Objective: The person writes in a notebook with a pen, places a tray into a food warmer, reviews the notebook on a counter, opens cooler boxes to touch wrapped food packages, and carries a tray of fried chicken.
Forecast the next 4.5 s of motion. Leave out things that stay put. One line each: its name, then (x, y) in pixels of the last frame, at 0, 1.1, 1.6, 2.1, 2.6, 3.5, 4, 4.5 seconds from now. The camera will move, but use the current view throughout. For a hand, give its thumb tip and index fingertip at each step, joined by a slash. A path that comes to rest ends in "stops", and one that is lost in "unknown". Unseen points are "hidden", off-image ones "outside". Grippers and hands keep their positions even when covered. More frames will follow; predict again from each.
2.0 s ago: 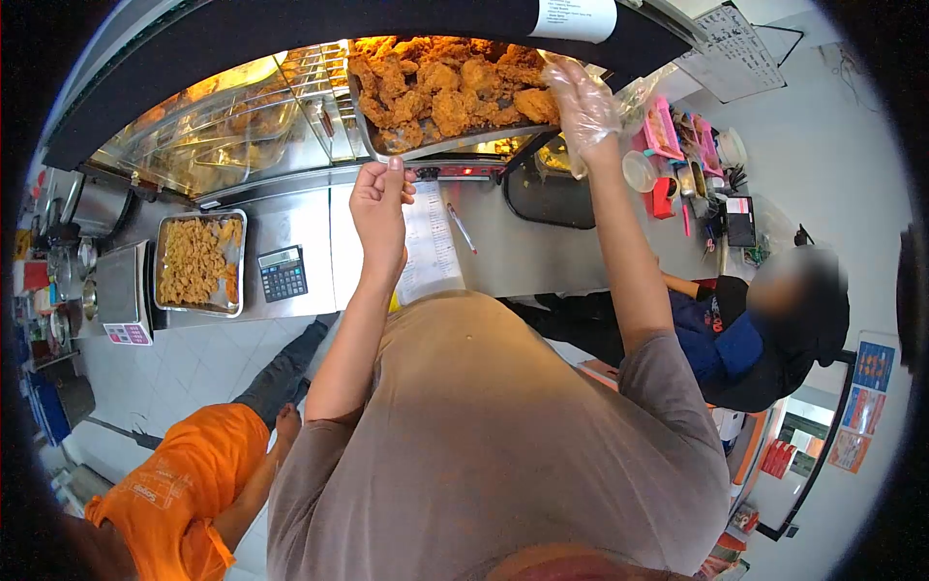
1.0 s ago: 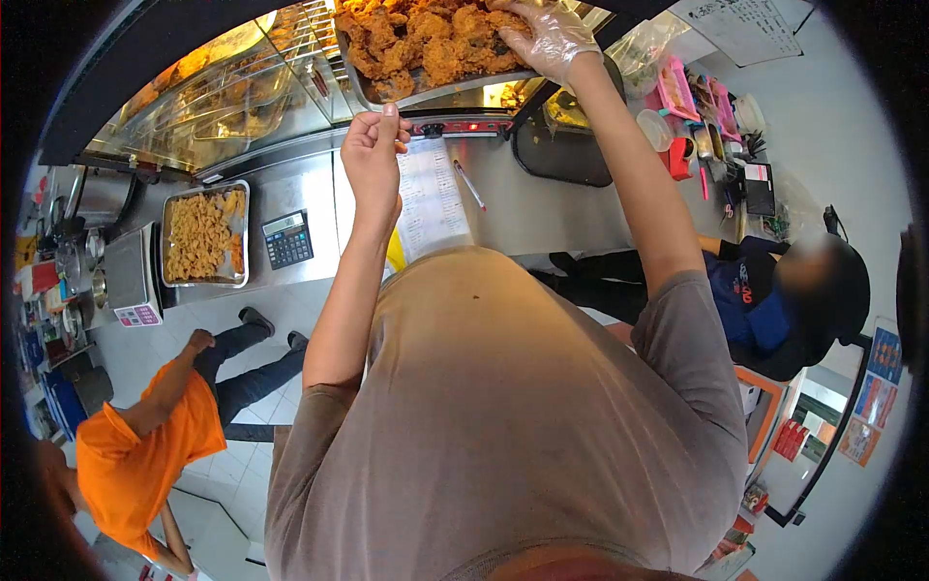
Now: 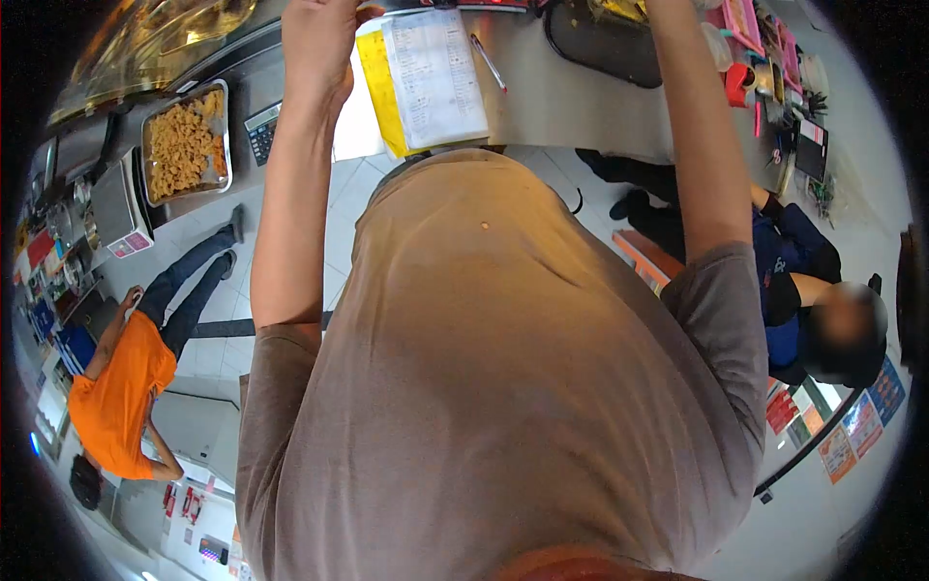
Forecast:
clear pen with red ends: (489, 62) (489, 62) (489, 62) (489, 62) (487, 63) (495, 78) (482, 86) (483, 86)
clear plastic glove: hidden (575, 192) (463, 153) (372, 176) (299, 60) stops

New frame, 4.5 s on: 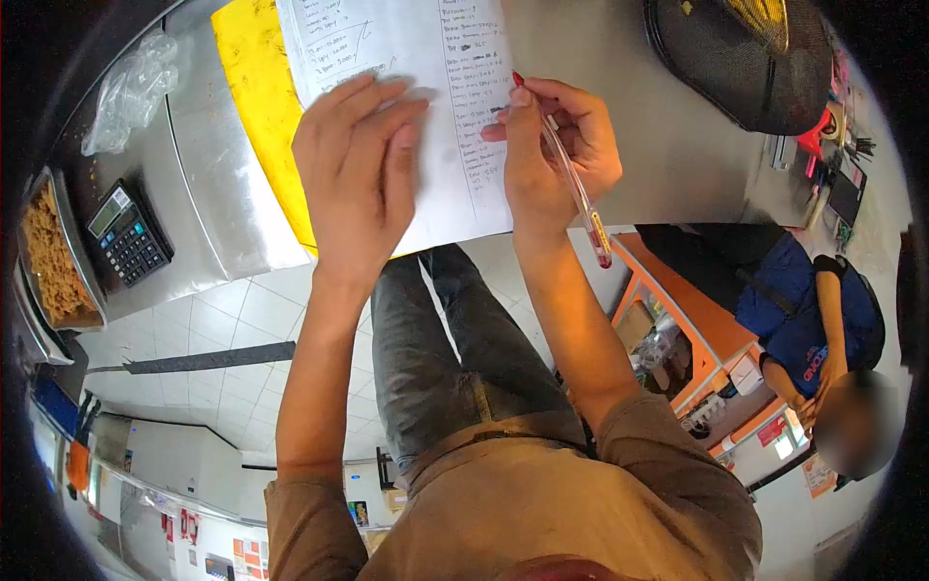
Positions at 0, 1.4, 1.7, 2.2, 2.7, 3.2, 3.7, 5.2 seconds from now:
left hand: (420, 129)/(412, 102) (393, 142)/(394, 151) (393, 139)/(404, 135) (398, 130)/(390, 92) (461, 146)/(403, 45) stops
right hand: (516, 93)/(524, 87) (504, 92)/(513, 84) (508, 91)/(516, 84) (511, 91)/(517, 84) (497, 89)/(508, 83) (494, 97)/(507, 86) (498, 90)/(508, 86) (493, 88)/(500, 84)

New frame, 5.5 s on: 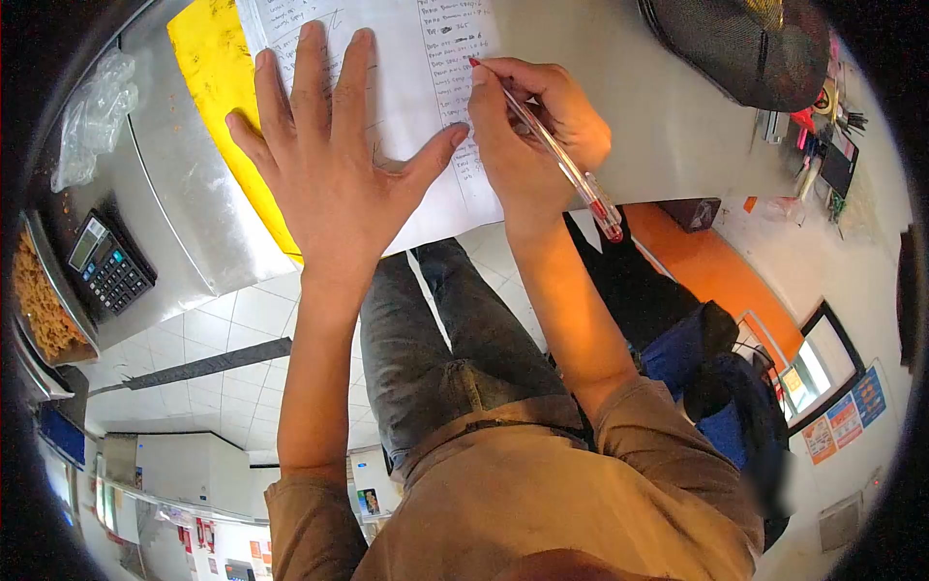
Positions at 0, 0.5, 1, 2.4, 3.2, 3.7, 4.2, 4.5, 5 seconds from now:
clear pen with red ends: (549, 145) (551, 145) (556, 146) (564, 148) (565, 145) (580, 157) (649, 106) (604, 71) (629, 176)
notebook with yellow cover: (351, 106) (351, 106) (351, 106) (351, 106) (351, 106) (351, 106) (356, 107) (353, 101) (365, 123)
right hand: (481, 73)/(488, 69) (485, 73)/(494, 68) (488, 75)/(497, 70) (502, 73)/(508, 71) (498, 74)/(508, 70) (531, 78)/(534, 67) (607, 109)/(599, 131) (609, 109)/(614, 127) (552, 160)/(547, 150)

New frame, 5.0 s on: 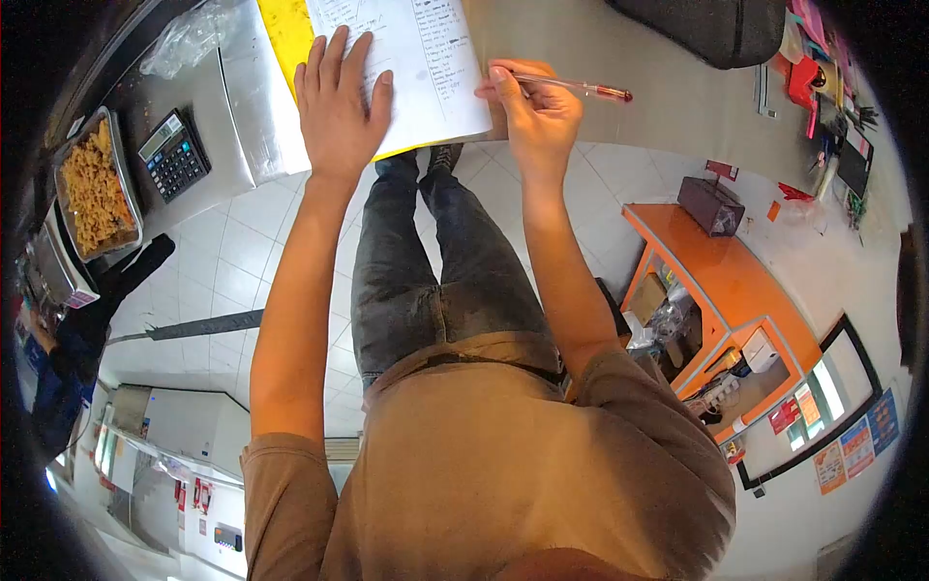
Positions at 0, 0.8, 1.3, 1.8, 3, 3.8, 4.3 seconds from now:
clear pen with red ends: (560, 83) (502, 139) (497, 135) (497, 137) (509, 151) (495, 143) (491, 143)
left hand: (385, 75)/(369, 39) (366, 82)/(355, 52) stops
right hand: (496, 73)/(495, 68) (457, 107)/(466, 101) (459, 107)/(464, 99) (461, 105)/(465, 99) (466, 116)/(473, 111) (452, 113)/(458, 108) (452, 112)/(459, 107)

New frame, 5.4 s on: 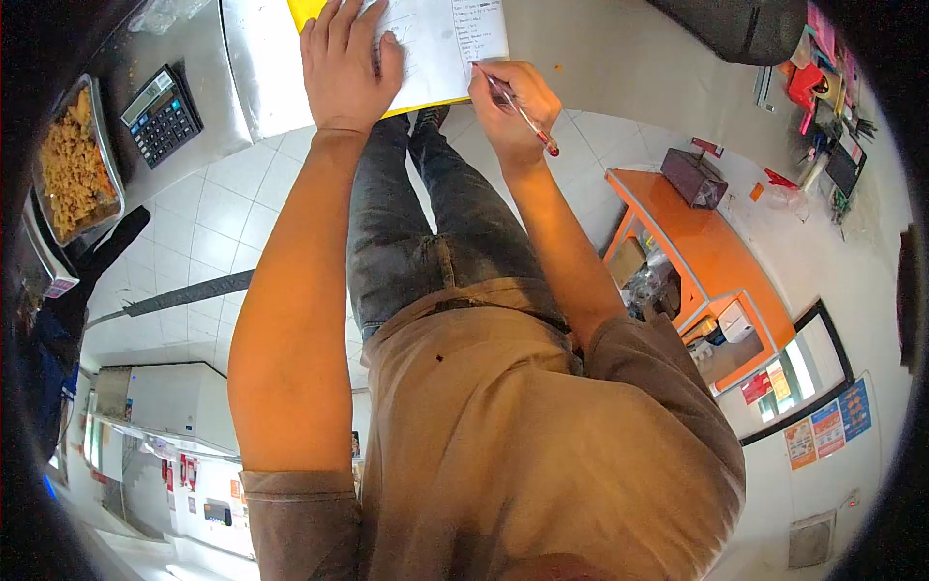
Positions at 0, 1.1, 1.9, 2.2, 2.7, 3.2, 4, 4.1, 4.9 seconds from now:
clear pen with red ends: (515, 107) (520, 111) (522, 112) (522, 114) (522, 112) (533, 115) (531, 114) (528, 111) (596, 94)
right hand: (478, 74)/(486, 70) (483, 74)/(491, 71) (487, 73)/(495, 73) (485, 70)/(495, 71) (486, 70)/(494, 70) (495, 72)/(504, 71) (489, 72)/(500, 70) (489, 70)/(498, 68) (550, 99)/(553, 120)

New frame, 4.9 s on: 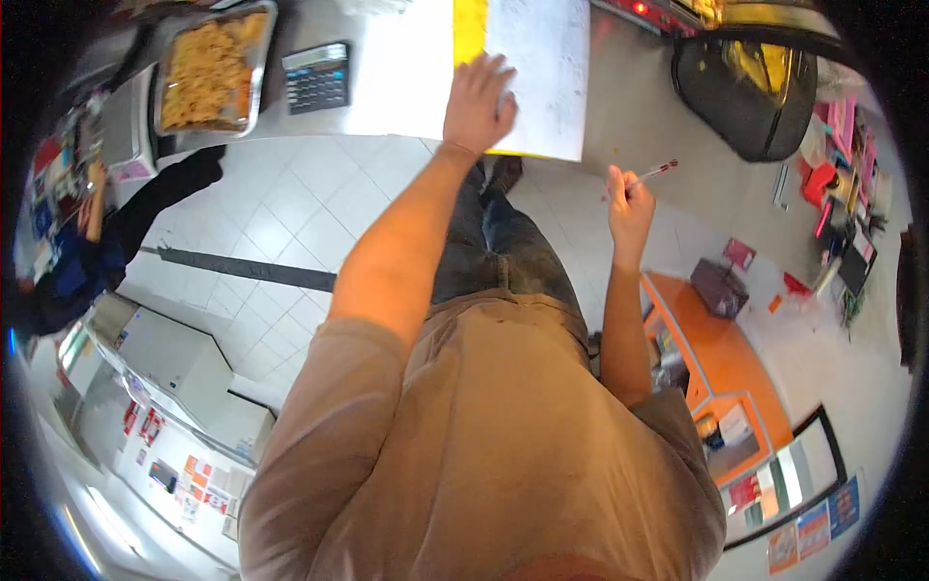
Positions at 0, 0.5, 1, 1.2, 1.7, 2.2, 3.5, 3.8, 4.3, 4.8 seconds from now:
clear pen with red ends: (642, 177) (523, 103) (447, 61) (405, 52) (404, 42) (432, 69) stops
metal tray of small fried bites: (213, 70) (213, 70) (213, 70) (213, 70) (213, 70) (214, 72) (224, 96) stops
left hand: (510, 97)/(513, 73) (379, 212)/(374, 199) (283, 203)/(300, 206) (248, 202)/(255, 207) (205, 106)/(208, 110) (159, 96)/(161, 87) (174, 147)/(175, 144) (178, 142)/(178, 138) stops
right hand: (609, 170)/(608, 187) (510, 145)/(522, 99) (419, 88)/(455, 44) (393, 44)/(413, 5) (389, 20)/(400, 9) (263, 73)/(285, 65) (286, 50)/(296, 39) (235, 81)/(230, 73) (215, 113)/(214, 109) (196, 95)/(193, 92)

